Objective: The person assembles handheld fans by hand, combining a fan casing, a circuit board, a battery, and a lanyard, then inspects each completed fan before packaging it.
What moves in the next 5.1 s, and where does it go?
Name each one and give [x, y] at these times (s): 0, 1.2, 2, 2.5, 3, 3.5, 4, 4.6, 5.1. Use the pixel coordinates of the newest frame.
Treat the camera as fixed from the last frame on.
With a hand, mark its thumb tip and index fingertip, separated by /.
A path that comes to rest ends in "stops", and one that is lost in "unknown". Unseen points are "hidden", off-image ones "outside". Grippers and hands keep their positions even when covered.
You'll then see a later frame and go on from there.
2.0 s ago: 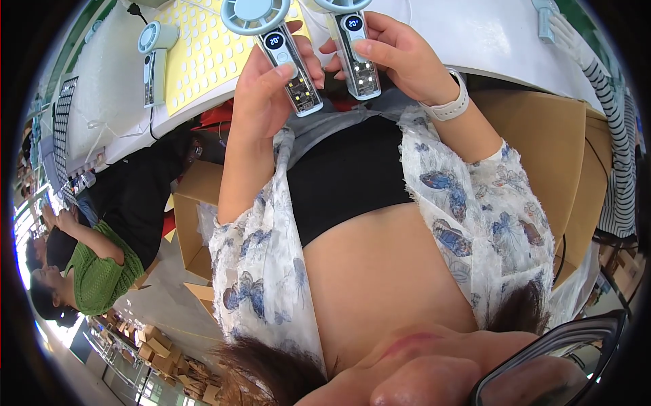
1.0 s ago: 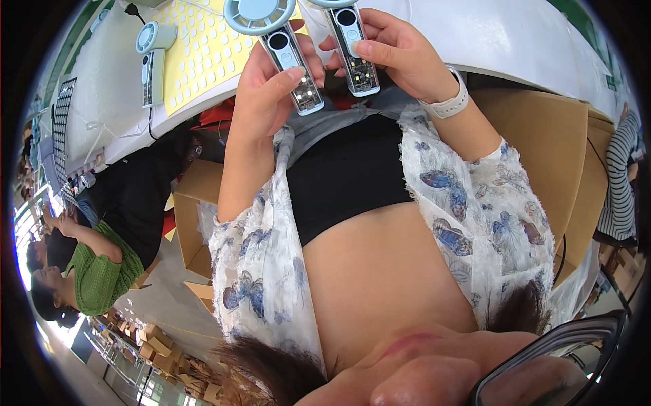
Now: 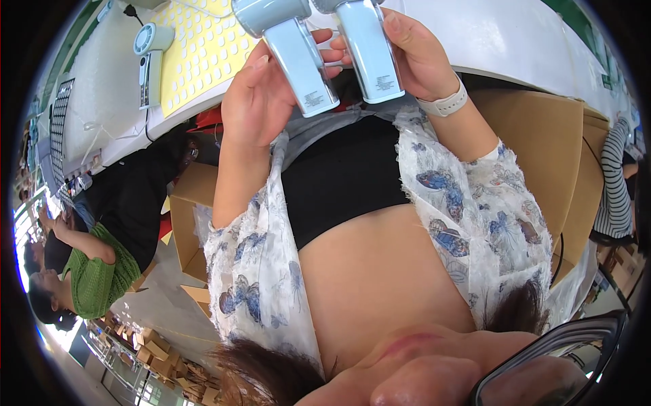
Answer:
light blue handheld fan: [290, 43] [273, 68] [281, 74] [280, 83] [280, 84] [285, 81] [289, 79] [284, 81] [134, 224]
light blue handheld fan: [364, 32] [405, 94] [344, 61] [338, 67] [338, 70] [335, 65] [333, 61] [333, 63] [548, 89]
left hand: [258, 49]/[303, 20] [322, 90]/[290, 39] [297, 69]/[249, 28] [234, 54]/[276, 43] [233, 57]/[284, 46] [244, 54]/[275, 41] [260, 51]/[261, 34] [250, 59]/[271, 42] [113, 258]/[60, 159]
right hand: [393, 6]/[338, 12] [397, 124]/[339, 72] [373, 45]/outside [353, 47]/outside [351, 57]/outside [347, 59]/outside [344, 54]/outside [346, 49]/outside [555, 89]/[543, 75]

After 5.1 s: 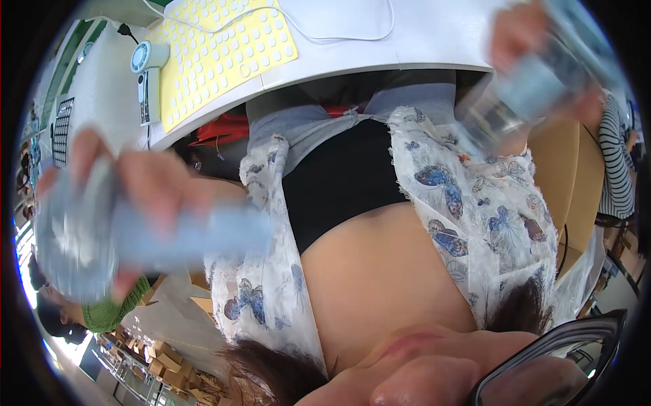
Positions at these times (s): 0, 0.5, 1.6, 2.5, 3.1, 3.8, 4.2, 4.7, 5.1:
light blue handheld fan: [137, 233] [195, 81] hidden outside stops
light blue handheld fan: [539, 76] [405, 28] hidden hidden hidden hidden hidden hidden hidden
light blue handheld fan: hidden hidden outside outside outside [181, 20] [199, 21] [203, 16] [193, 26]
white charging cable: [341, 39] [341, 39] [341, 39] [334, 43] [326, 46] [299, 105] [304, 113] [304, 114] [312, 101]
left hand: [120, 265]/[67, 177] [125, 119]/[202, 18] [316, 40]/[306, 19] outside outside [210, 19]/outside [258, 18]/outside [264, 18]/outside [229, 24]/[227, 4]
right hand: [547, 76]/[533, 62] outside [531, 2]/outside outside outside [292, 60]/[296, 78] [305, 64]/[308, 88] [304, 63]/[306, 78] [324, 28]/[311, 30]

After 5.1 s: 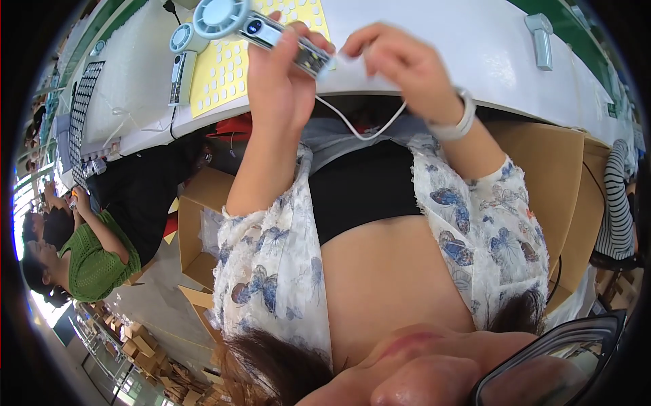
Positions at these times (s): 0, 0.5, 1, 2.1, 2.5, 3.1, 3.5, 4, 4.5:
light blue handheld fan: [256, 28] [358, 62] [358, 64] [357, 60] [401, 55] [426, 61] [422, 56] [415, 61] [517, 71]
white charging cable: [348, 122] [391, 105] stops
left hand: [285, 34]/[283, 14] [368, 92]/[361, 49] [368, 93]/[365, 50] [376, 99]/[353, 50] [378, 121]/[373, 67] [368, 107]/[352, 57] [377, 122]/[359, 59] [383, 143]/[384, 79] [373, 102]/[372, 62]
right hand: [369, 59]/[357, 58] [358, 78]/[337, 39] [354, 80]/[338, 43] [368, 73]/[355, 37] [435, 36]/outside [464, 18]/outside [469, 21]/outside [463, 21]/outside [537, 66]/[517, 3]

